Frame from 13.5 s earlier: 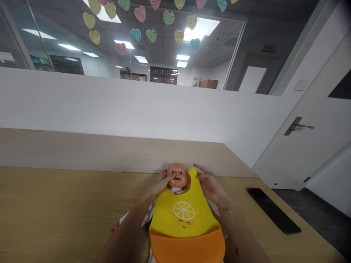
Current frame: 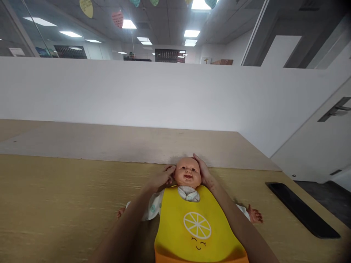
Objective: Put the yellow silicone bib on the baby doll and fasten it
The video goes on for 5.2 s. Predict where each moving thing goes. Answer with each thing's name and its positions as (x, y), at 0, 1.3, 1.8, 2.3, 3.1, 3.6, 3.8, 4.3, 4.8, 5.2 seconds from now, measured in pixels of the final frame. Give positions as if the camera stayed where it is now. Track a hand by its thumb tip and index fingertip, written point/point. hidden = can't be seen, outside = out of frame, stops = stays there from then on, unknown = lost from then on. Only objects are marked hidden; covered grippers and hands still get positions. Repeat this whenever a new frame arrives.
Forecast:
yellow silicone bib with orange pocket: (197, 231) (198, 230) (194, 231) (191, 238) hidden hidden hidden hidden hidden hidden
left hand: (176, 166)/(176, 171) (175, 164)/(176, 179) (184, 173)/(184, 176) unknown
right hand: (192, 155)/(188, 160) (199, 165)/(197, 168) (198, 185)/(195, 188) (201, 196)/(195, 189) unknown

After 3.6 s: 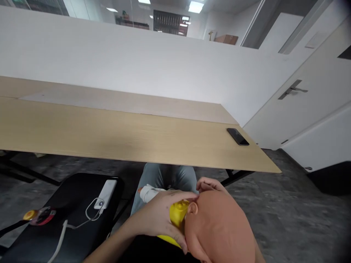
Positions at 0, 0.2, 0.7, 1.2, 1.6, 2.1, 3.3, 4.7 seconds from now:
baby doll in white pajamas: (206, 228) (204, 244) (203, 248) (203, 248) (201, 246) (201, 246) (201, 243) (190, 177)
yellow silicone bib with orange pocket: (177, 219) (183, 228) (176, 231) (176, 224) (177, 220) (177, 220) (176, 222) (172, 197)
left hand: (191, 257)/(198, 197) outside/(204, 212) (179, 235)/(187, 210) (184, 215)/(181, 201) (187, 209)/(183, 219) (185, 216)/(187, 216) (177, 238)/(190, 214) (172, 164)/(171, 151)
right hand: (199, 189)/(199, 193) (188, 200)/(189, 204) (185, 216)/(184, 219) (182, 207)/(187, 213) (185, 199)/(192, 206) (187, 193)/(193, 201) (188, 188)/(187, 187) (203, 180)/(199, 178)

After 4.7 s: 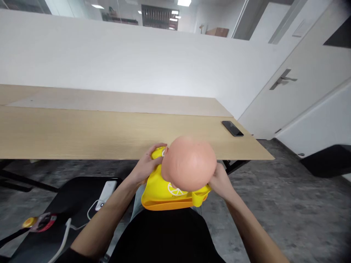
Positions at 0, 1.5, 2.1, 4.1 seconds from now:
baby doll in white pajamas: (186, 169) (177, 111) stops
yellow silicone bib with orange pocket: (170, 190) (177, 136) (178, 136) (177, 129)
left hand: (168, 159)/(167, 146) (172, 116)/(173, 117) (171, 117)/(173, 117) (163, 124)/(160, 126)
right hand: (200, 172)/(195, 170) (183, 121)/(183, 122) (186, 124)/(183, 124) (193, 127)/(193, 126)

